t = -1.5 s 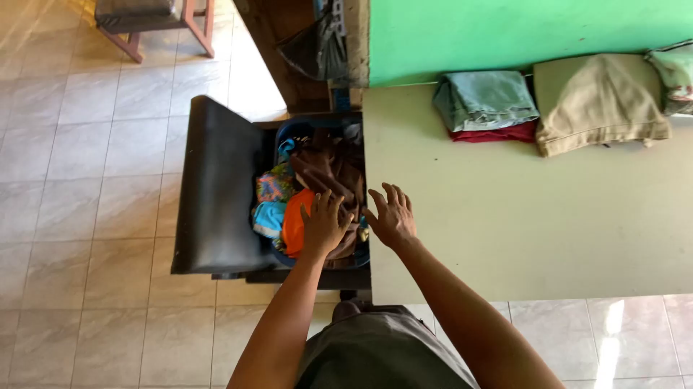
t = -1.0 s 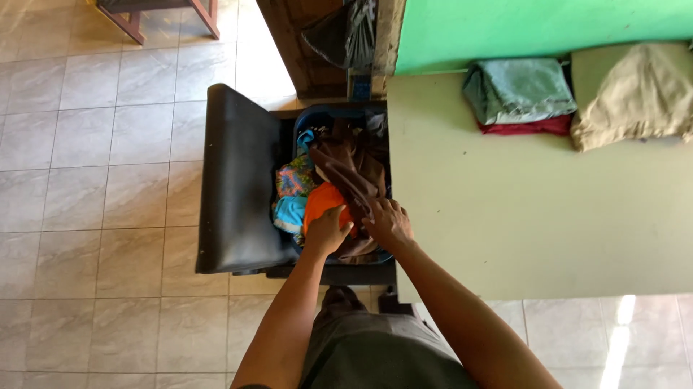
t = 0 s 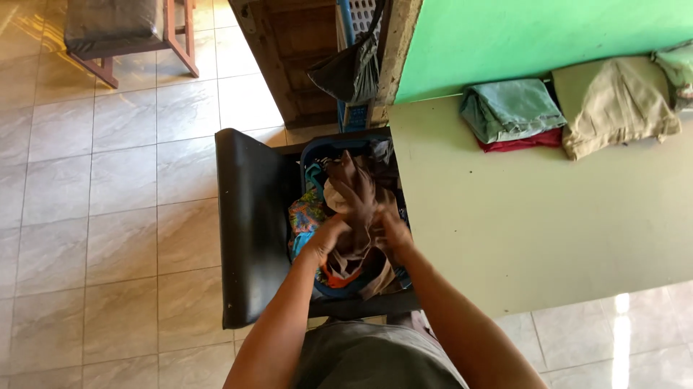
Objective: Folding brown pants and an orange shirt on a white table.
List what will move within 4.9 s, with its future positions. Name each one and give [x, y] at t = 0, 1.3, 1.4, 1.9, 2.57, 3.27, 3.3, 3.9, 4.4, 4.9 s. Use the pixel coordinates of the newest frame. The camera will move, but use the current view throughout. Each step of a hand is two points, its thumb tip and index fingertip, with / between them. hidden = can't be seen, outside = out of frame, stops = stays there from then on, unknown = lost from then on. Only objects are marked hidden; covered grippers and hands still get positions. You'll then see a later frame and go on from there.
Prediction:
brown pants: [360, 205] [512, 184] [528, 183] [603, 191] [612, 204] outside outside [594, 207] [632, 206] [652, 186]
left hand: [351, 225]/[357, 214] [541, 184]/[525, 164] [563, 189]/[554, 166] [603, 201]/[589, 177] [612, 219]/[588, 197] [672, 119]/[672, 110] [682, 118]/[682, 110] [580, 234]/[560, 246] [603, 202]/[609, 173] [589, 173]/[597, 161]
right hand: [376, 218]/[370, 228] [571, 172]/[538, 170] [587, 173]/[568, 155] [657, 159]/[646, 157] outside outside outside [666, 216]/[659, 216] [664, 176]/[674, 164] outside

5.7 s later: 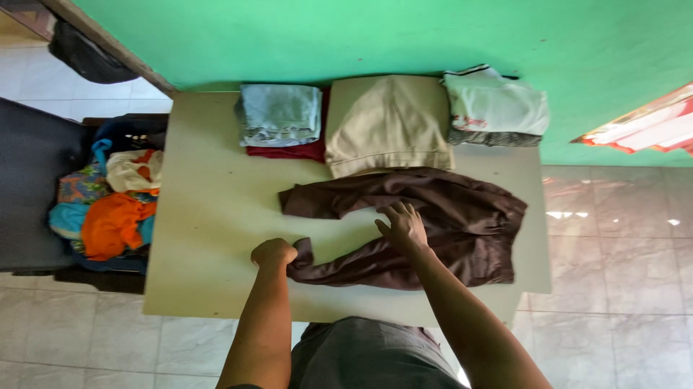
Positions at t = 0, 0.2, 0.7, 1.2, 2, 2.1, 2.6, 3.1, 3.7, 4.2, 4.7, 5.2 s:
brown pants: [428, 221] [408, 219] [397, 221] [379, 229] [359, 222] [357, 222] [375, 228] [382, 230] [394, 235] [399, 237] [390, 227] [377, 223]
left hand: [287, 250]/[284, 253] [268, 224]/[263, 235] [298, 209]/[291, 189] [247, 203]/[244, 192] [263, 178]/[256, 177] [252, 176]/[249, 171] [360, 262]/[359, 243] [411, 297]/[411, 273] [421, 294]/[413, 286] [391, 290]/[386, 275] [381, 221]/[371, 212] [380, 194]/[371, 187]
right hand: [376, 224]/[379, 210] [336, 215]/[343, 190] [329, 218]/[338, 196] [312, 242]/[313, 231] [313, 250]/[322, 223] [313, 248]/[321, 227] [386, 250]/[390, 234] [456, 283]/[463, 253] [491, 296]/[487, 281] [497, 260]/[492, 250] [499, 212]/[504, 211] [501, 219]/[511, 210]

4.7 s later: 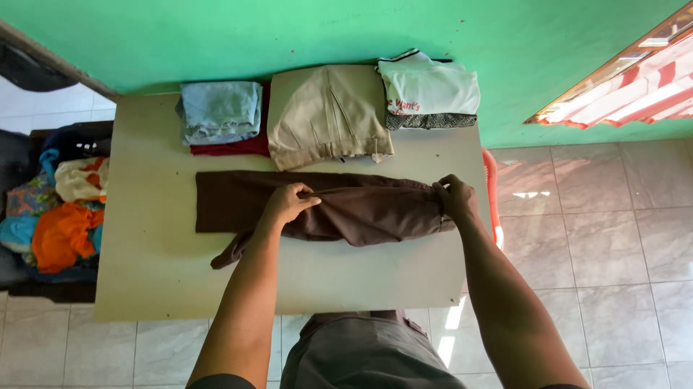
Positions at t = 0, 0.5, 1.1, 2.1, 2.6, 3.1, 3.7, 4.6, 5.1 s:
brown pants: [330, 207] [321, 205] [321, 197] [321, 202] [317, 201] [316, 197] [312, 197] [288, 200] [292, 199]
left hand: [319, 201]/[311, 194] [321, 176]/[314, 171] [272, 205]/[269, 201] [225, 207]/[234, 196] [222, 186]/[204, 171] [218, 209]/[212, 206] [213, 203]/[203, 197] [299, 214]/[301, 197] [339, 207]/[332, 173]
right hand: [435, 186]/[441, 185] [440, 193]/[448, 183] [335, 202]/[339, 190] [275, 199]/[278, 184] [272, 182]/[278, 162] [256, 212]/[264, 202] [265, 224]/[275, 208] [315, 206]/[322, 187] [362, 202]/[378, 175]

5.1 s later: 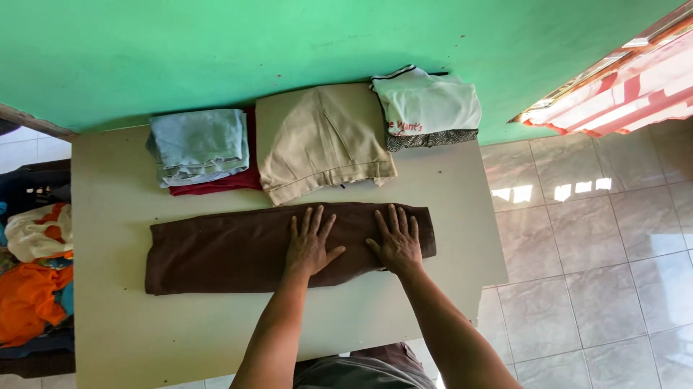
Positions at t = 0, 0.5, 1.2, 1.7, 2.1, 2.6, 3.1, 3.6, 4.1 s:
brown pants: [292, 246] [286, 246] [334, 235] [353, 231] [355, 234] [346, 240] [341, 240] [344, 235] [348, 234]
left hand: [344, 249]/[332, 213] [378, 268]/[375, 230] [405, 264]/[398, 226] [338, 257]/[322, 227] [280, 277]/[255, 249] [235, 226]/[225, 221] [285, 242]/[282, 232] [325, 266]/[307, 222] [261, 266]/[232, 244]
right hand: [368, 241]/[380, 210] [407, 224]/[434, 209] [462, 204]/[472, 192] [376, 238]/[380, 210] [307, 259]/[314, 226] [270, 262]/[275, 230] [329, 234]/[344, 209] [326, 243]/[343, 204] [326, 244]/[343, 206]

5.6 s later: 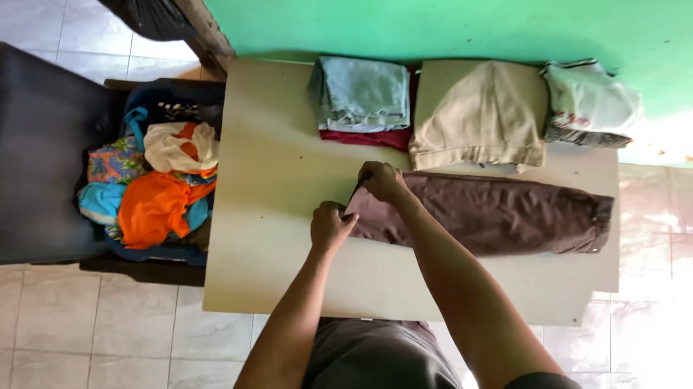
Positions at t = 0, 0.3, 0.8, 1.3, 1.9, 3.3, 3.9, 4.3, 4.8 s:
brown pants: [476, 214] [493, 226] [502, 225] [503, 225] [496, 229] [457, 241] [457, 236] [459, 236] [450, 229]
left hand: [356, 217]/[342, 212] [385, 229]/[373, 216] [443, 252]/[445, 233] [424, 246]/[416, 220] [395, 241]/[379, 216] [412, 259]/[402, 242] [442, 272]/[440, 258] [424, 263]/[418, 240] [409, 281]/[405, 241]
right hand: [364, 184]/[362, 179] [405, 186]/[399, 179] [434, 196]/[438, 174] [419, 216]/[423, 191] [382, 200]/[397, 168] [394, 197]/[395, 168] [437, 215]/[443, 190] [405, 214]/[404, 195] [372, 202]/[376, 176]

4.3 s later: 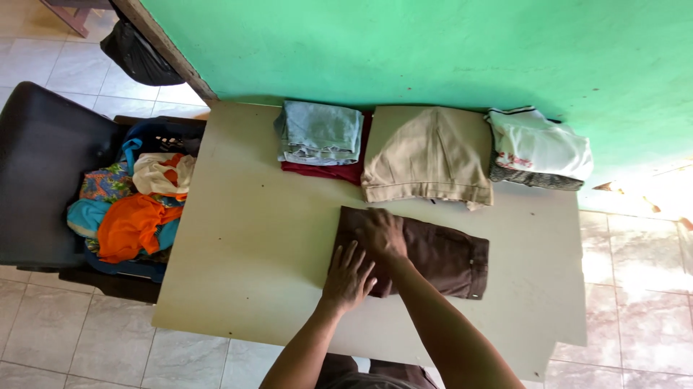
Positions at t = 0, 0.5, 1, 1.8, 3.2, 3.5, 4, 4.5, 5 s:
brown pants: [412, 255] [406, 248] [404, 244] [398, 249] [394, 256] [382, 258] [367, 251] [365, 255] [384, 250]
left hand: [376, 279]/[373, 257] [364, 296]/[363, 257] [365, 300]/[363, 256] [389, 286]/[383, 245] [466, 241]/[443, 239] [420, 244]/[418, 237] [352, 241]/[333, 219] [350, 245]/[334, 212] [370, 246]/[345, 216]
right hand: [361, 230]/[362, 212] [334, 217]/[341, 194] [341, 200]/[346, 192] [401, 233]/[420, 211] [478, 254]/[462, 250] [431, 242]/[420, 231] [365, 261]/[384, 237] [389, 252]/[387, 255] [402, 248]/[388, 241]

